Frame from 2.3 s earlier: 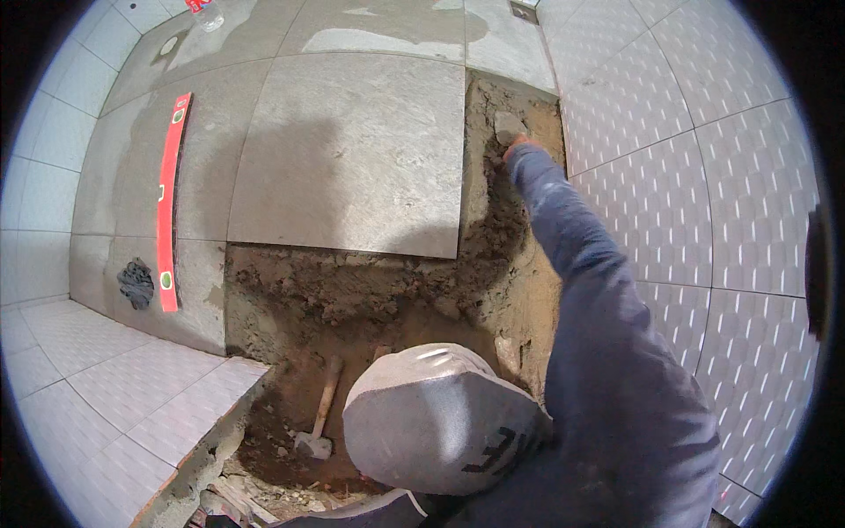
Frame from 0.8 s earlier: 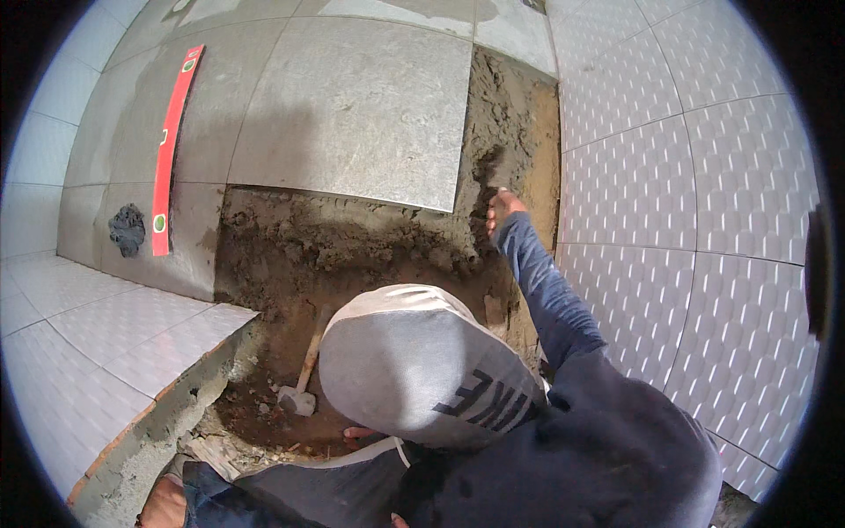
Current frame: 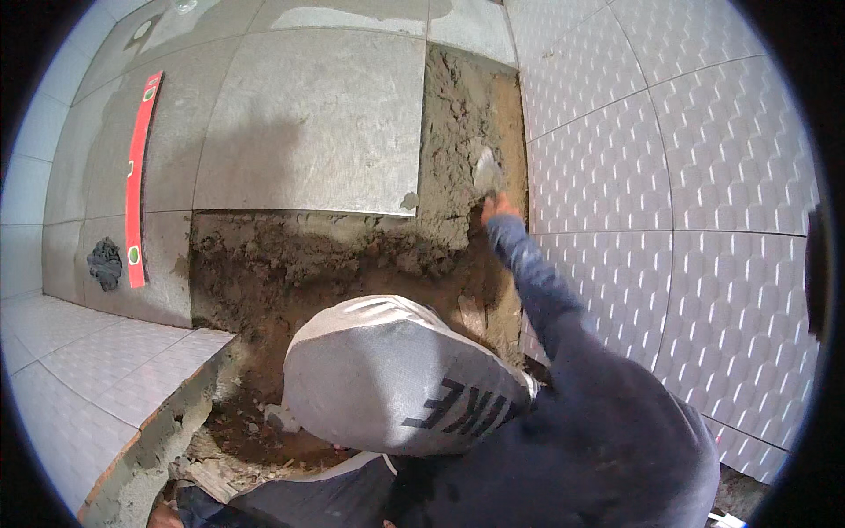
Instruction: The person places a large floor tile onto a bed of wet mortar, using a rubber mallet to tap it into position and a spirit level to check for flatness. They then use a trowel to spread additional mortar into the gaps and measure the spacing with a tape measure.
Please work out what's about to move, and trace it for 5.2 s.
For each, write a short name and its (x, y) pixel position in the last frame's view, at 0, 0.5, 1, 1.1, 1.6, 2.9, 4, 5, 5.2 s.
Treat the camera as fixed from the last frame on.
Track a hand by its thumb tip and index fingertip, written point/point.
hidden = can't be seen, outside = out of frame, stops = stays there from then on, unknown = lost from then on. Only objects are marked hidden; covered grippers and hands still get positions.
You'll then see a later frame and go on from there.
steel trowel with wooden handle: (487, 178) (376, 242) (255, 220) (243, 221) (244, 256) (328, 306) stops
rubber mallet with wooden handle: (280, 414) (280, 414) (280, 414) (280, 414) (280, 414) (338, 219) (264, 153) (330, 160) (370, 148)
left hand: (106, 502)/(94, 485) outside/(110, 523) outside/(114, 521) outside/(114, 522) outside/(111, 518) (285, 200)/(270, 183) (228, 180)/(197, 185) (237, 179)/(208, 179) (235, 177)/(207, 175)
right hand: (487, 200)/(499, 198) (399, 278)/(402, 255) (266, 221)/(266, 206) (249, 225)/(247, 211) (265, 270)/(260, 257) (352, 265)/(353, 276) (300, 176)/(312, 174) (361, 202)/(375, 216) (389, 196)/(401, 210)

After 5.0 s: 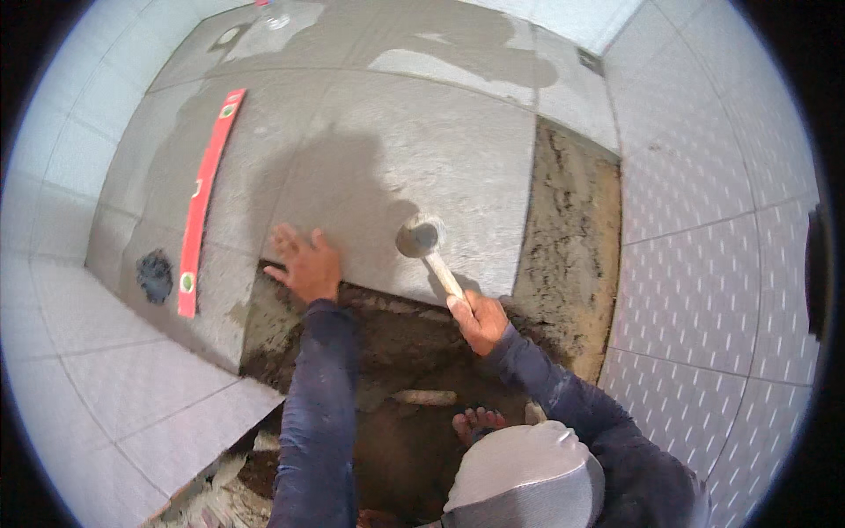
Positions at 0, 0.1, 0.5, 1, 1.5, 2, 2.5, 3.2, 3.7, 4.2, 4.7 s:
steel trowel with wooden handle: (400, 396) (400, 396) (400, 396) (400, 396) (400, 396) (400, 396) (372, 376) (333, 347) (273, 333) (248, 350) (334, 329)
rubber mallet with wooden handle: (433, 261) (478, 256) (507, 229) (536, 269) (545, 258) (424, 226) (368, 398) (341, 481) stops
left hand: (314, 235)/(282, 226) (312, 232)/(281, 222) (311, 232)/(281, 223) (297, 248)/(267, 239) (291, 250)/(263, 241) (288, 258)/(261, 249) (395, 434)/(374, 419) outside outside outside outside
right hand: (452, 299)/(463, 314) (482, 297)/(490, 310) (507, 269)/(512, 279) (536, 303)/(525, 319) (558, 277)/(543, 301) (447, 261)/(457, 264) (414, 410)/(429, 400) (373, 357)/(377, 329) (293, 333)/(304, 322) (274, 334)/(270, 324) (357, 319)/(353, 305)

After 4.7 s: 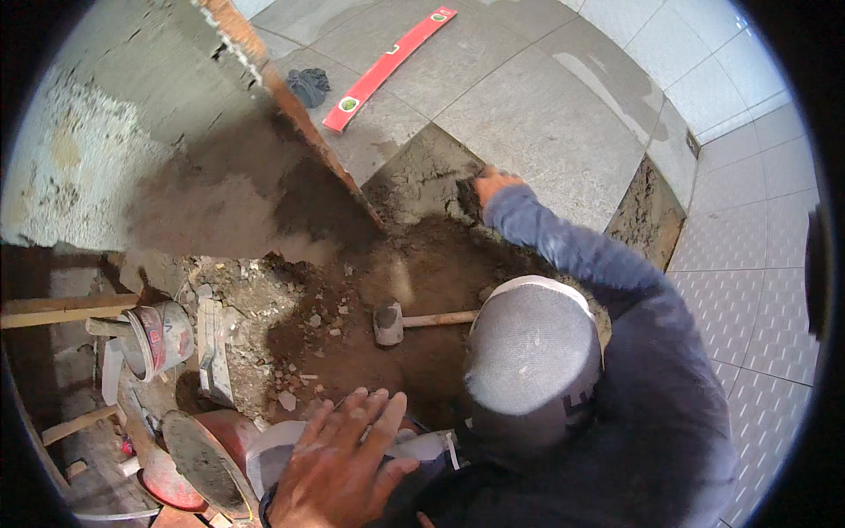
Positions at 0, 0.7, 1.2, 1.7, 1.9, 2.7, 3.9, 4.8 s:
steel trowel with wooden handle: (470, 194) (568, 302) (598, 298) (532, 268) (507, 258) hidden hidden hidden
left hand: (410, 463)/(400, 402) (383, 456)/(379, 398) (391, 444)/(389, 391) (256, 436)/(253, 394) (278, 439)/(291, 402) (422, 506)/(416, 508) (242, 422)/(227, 398) (298, 516)/(278, 477)
right hand: (487, 199)/(486, 189) (562, 308)/(572, 304) (603, 302)/(613, 295) (570, 298)/(570, 295) (548, 273)/(543, 262) (414, 238)/(395, 235) (524, 253)/(504, 246) outside/(620, 500)

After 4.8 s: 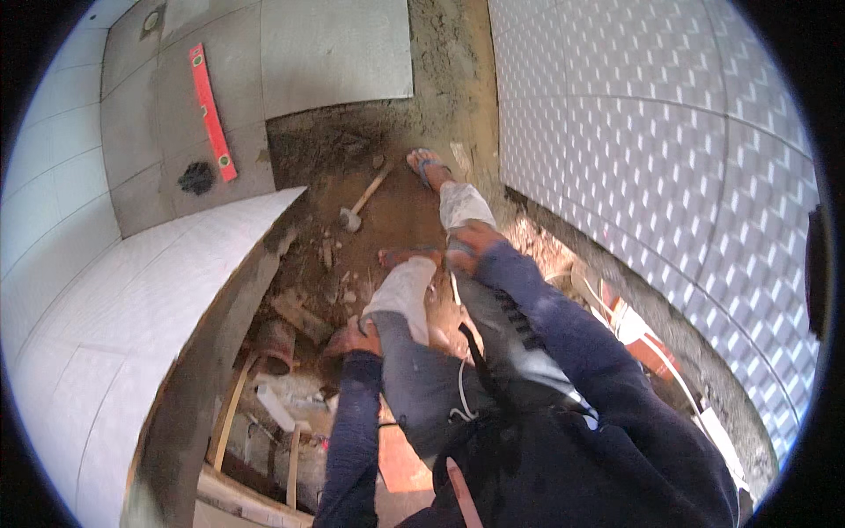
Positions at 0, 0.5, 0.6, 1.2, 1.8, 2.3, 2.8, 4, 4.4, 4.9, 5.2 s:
pink and green tape measure with yellow blade: hidden hidden hidden hidden hidden (511, 266) (511, 266) (511, 266) (503, 245) (501, 290) (508, 375)
left hand: (372, 324)/(356, 316) (392, 415)/(384, 404) (381, 424)/(376, 411) (520, 372)/(516, 369) (517, 374)/(518, 365) (481, 411)/(482, 406) (444, 465)/(438, 459) (491, 413)/(468, 407) (502, 404)/(476, 403) (509, 392)/(483, 391) (476, 360)/(474, 348)
right hand: (453, 259)/(459, 236) (522, 337)/(536, 300) (524, 310)/(528, 278) (529, 169)/(530, 161) (440, 156)/(440, 140) (517, 369)/(510, 343) (542, 427)/(548, 402) (557, 352)/(557, 345) (498, 247)/(504, 240) (492, 293)/(495, 274) (502, 375)/(491, 338)

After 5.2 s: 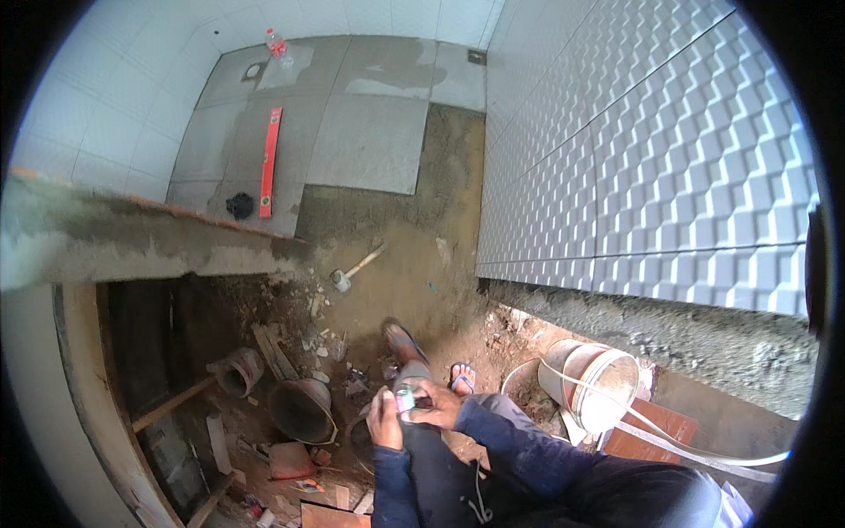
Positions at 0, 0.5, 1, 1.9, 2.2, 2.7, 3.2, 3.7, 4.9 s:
pink and green tape measure with yellow blade: (404, 400) (349, 281) (348, 164) (400, 107) (401, 106) (404, 104) (403, 105) (403, 106) (397, 114)
left hand: (384, 397)/(389, 392) (356, 282)/(369, 296) (352, 182)/(350, 188) (407, 108)/(400, 112) (409, 108)/(402, 111) (415, 106)/(403, 109) (414, 108)/(403, 110) (415, 106)/(403, 110) (403, 106)/(401, 118)
right hand: (409, 417)/(405, 381) (372, 295)/(373, 294) (484, 144)/(485, 150) (475, 120)/(474, 124) (476, 121)/(476, 125) (477, 121)/(476, 125) (477, 121)/(477, 124) (477, 115)/(477, 118) (449, 112)/(448, 115)

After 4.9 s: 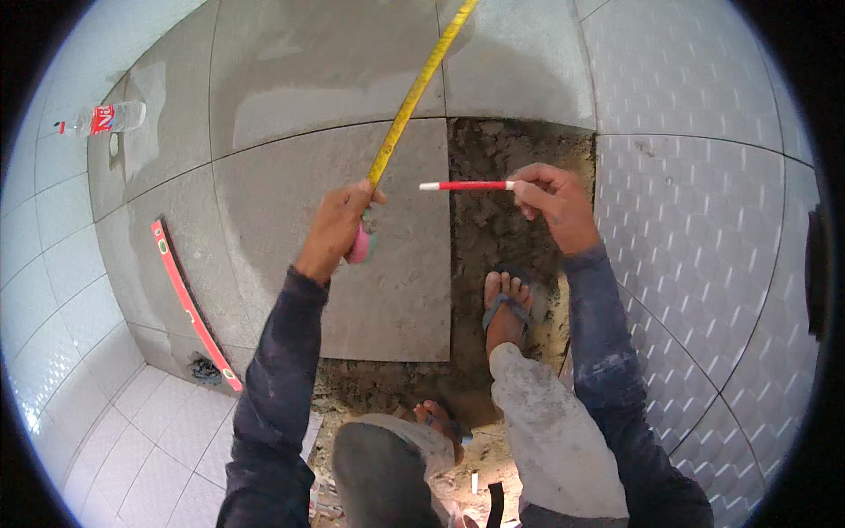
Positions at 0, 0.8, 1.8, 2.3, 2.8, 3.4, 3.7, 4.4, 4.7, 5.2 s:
pink and green tape measure with yellow blade: (359, 244) (416, 322) (416, 314) (416, 313) (408, 305) (395, 302) (393, 303) (356, 180) (382, 144) (397, 139)
red and white marker pen: (473, 186) (390, 231) (435, 232) (454, 235) (533, 198) (448, 259) (438, 273) (561, 153) (567, 138) (572, 137)
left hand: (373, 182)/(377, 207) (391, 278)/(412, 267) (397, 271)/(408, 277) (403, 264)/(409, 276) (400, 254)/(412, 262) (410, 256)/(410, 268) (413, 257)/(412, 269) (393, 149)/(373, 161) (412, 112)/(387, 129) (427, 111)/(396, 127)
right hand: (520, 186)/(512, 186) (417, 263)/(412, 249) (428, 253)/(425, 248) (457, 228)/(449, 235) (500, 207)/(495, 201) (482, 269)/(463, 253) (462, 278)/(448, 267) (533, 138)/(531, 145) (544, 122)/(542, 127) (549, 121)/(547, 124)

